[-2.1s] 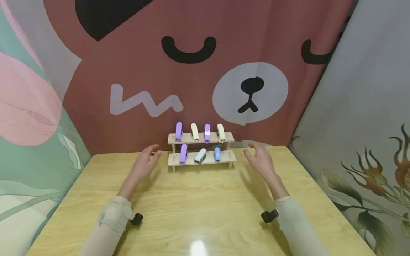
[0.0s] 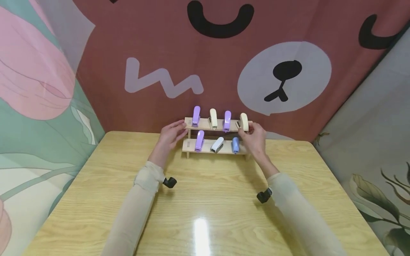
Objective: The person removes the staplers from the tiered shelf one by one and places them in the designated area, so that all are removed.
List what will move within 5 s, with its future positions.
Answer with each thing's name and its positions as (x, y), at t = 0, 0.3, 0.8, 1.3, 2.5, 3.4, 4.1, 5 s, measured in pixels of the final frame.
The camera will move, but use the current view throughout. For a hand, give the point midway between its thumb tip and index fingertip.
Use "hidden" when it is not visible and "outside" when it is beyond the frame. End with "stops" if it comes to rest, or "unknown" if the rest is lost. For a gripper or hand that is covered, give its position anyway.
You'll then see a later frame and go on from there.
cream mini stapler: (243, 122) (245, 124) (258, 124) (274, 132) (297, 144) (301, 147) stops
right hand: (244, 128) (247, 130) (259, 131) (275, 137) (298, 149) (304, 153) (302, 161) (285, 146)

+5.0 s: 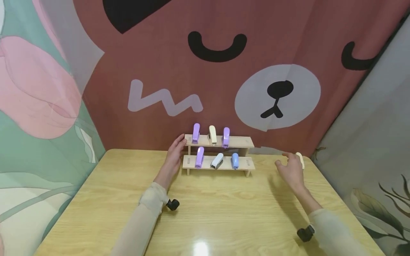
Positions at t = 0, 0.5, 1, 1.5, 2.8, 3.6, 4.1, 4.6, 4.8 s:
purple mini stapler: (226, 137) (226, 137) (226, 137) (226, 137) (226, 137) (226, 137) (230, 135) (238, 136) (242, 137)
right hand: (283, 158) (265, 152) (251, 146) (233, 144) (226, 145) (228, 144) (231, 143) (239, 144) (243, 145)

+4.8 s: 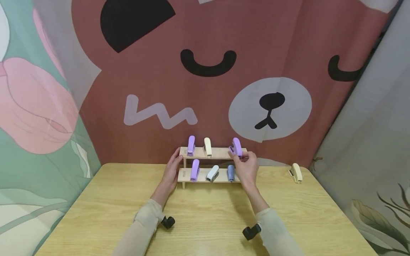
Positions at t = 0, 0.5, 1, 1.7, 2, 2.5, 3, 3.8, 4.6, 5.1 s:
purple mini stapler: (236, 147) (249, 148) (265, 153) (282, 159) (286, 160) (287, 164) (286, 167) (285, 170) stops
right hand: (238, 155) (251, 157) (269, 161) (286, 167) (290, 168) (291, 172) (290, 175) (289, 177) (287, 180) (288, 181)

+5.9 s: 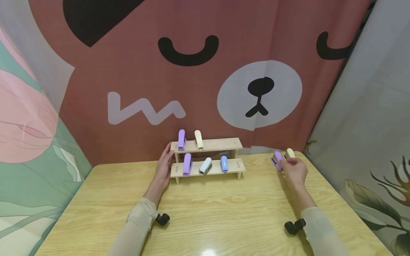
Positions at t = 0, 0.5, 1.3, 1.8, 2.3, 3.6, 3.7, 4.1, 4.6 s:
right hand: (286, 160) (283, 154) (268, 150) (259, 148) (242, 146) (203, 149) stops

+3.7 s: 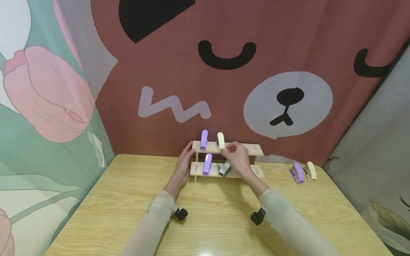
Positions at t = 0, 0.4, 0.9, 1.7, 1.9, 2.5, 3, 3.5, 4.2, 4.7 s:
cream mini stapler: (220, 142) (220, 141) (221, 141) (220, 141) (221, 141) (222, 141) (224, 142) (228, 143) (238, 146) (246, 147)
right hand: (225, 150) (223, 149) (222, 150) (223, 151) (223, 151) (225, 153) (227, 152) (232, 153) (241, 156) (251, 157)

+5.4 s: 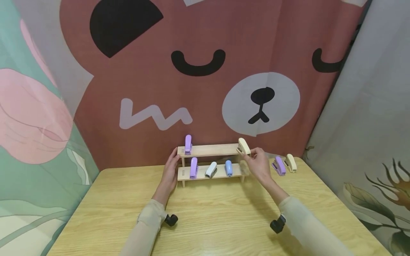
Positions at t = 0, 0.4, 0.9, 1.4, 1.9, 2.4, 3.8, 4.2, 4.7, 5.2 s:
cream mini stapler: (243, 146) (252, 148) (258, 155) (262, 159) (267, 162) (268, 164) (269, 167) (269, 168) (269, 168) (267, 165)
right hand: (247, 155) (256, 157) (261, 163) (266, 168) (271, 170) (271, 172) (272, 178) (274, 177) (277, 175) (268, 170)

